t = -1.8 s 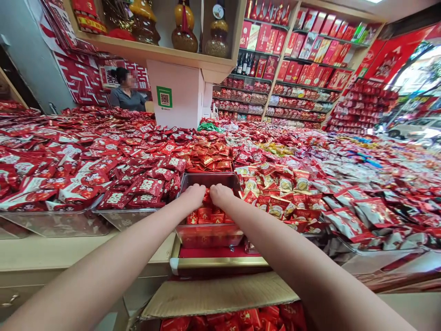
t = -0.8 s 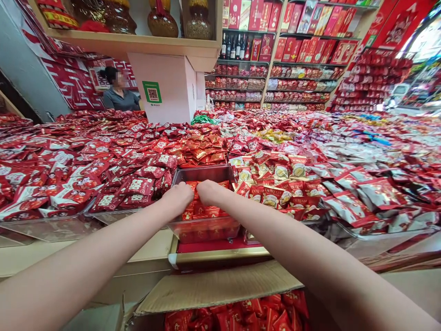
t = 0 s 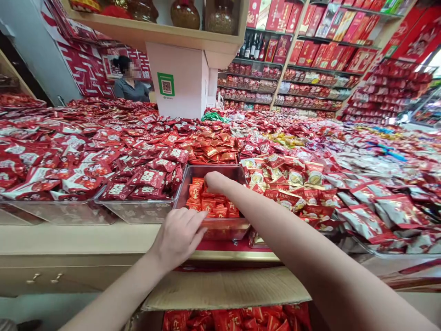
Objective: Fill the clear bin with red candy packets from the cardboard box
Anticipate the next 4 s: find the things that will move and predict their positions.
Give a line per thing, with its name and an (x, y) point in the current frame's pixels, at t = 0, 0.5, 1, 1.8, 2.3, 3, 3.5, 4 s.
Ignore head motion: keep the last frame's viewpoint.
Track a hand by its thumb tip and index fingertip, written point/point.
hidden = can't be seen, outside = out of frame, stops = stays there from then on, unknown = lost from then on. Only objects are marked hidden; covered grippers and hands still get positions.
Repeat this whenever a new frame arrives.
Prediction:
left hand: (204, 225)/(207, 215) (197, 282)/(206, 278) (195, 279)/(204, 273) (196, 276)/(205, 273) stops
right hand: (208, 189)/(208, 187) (199, 204)/(197, 199) (193, 200)/(192, 194) (196, 206)/(194, 206) (214, 213)/(206, 208) (225, 213)/(219, 213) (225, 216)/(222, 219) (214, 212)/(210, 205)

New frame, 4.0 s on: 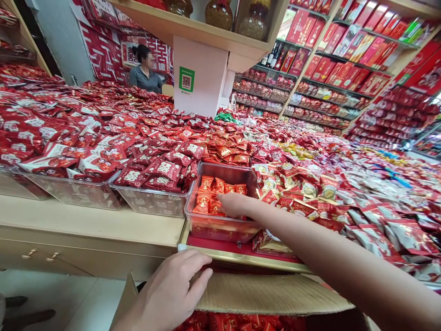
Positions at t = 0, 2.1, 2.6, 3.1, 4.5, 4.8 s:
right hand: (223, 211)/(219, 203) (227, 206)/(225, 209) (228, 211)/(226, 213) (230, 205)/(224, 207) unknown

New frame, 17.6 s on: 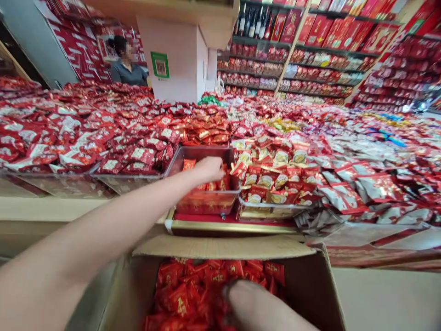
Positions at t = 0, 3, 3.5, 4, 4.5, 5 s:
left hand: (227, 172)/(223, 170) (219, 189)/(220, 180) (221, 180)/(221, 177) (187, 232)/(193, 234) (173, 285)/(182, 278) (173, 305)/(187, 272)

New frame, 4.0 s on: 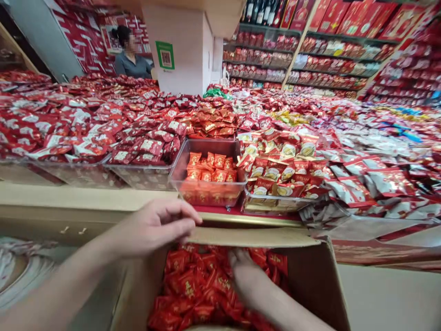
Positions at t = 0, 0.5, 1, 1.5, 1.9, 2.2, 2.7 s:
red candy packet with gold lettering: hidden hidden hidden (205, 266) (216, 249) (219, 240) (191, 165)
red candy packet with gold lettering: hidden hidden hidden (186, 251) (199, 234) (198, 236) (160, 194)
left hand: (195, 219)/(200, 222) (181, 269)/(189, 263) (181, 287)/(194, 258) (206, 252)/(198, 223) (211, 230)/(203, 204) (212, 241)/(201, 208) (162, 194)/(161, 182)
right hand: (235, 282)/(226, 254) (221, 253)/(225, 249) (210, 273)/(200, 274) (216, 268)/(223, 252) (228, 231)/(231, 231) (225, 237)/(229, 231) (198, 176)/(197, 163)

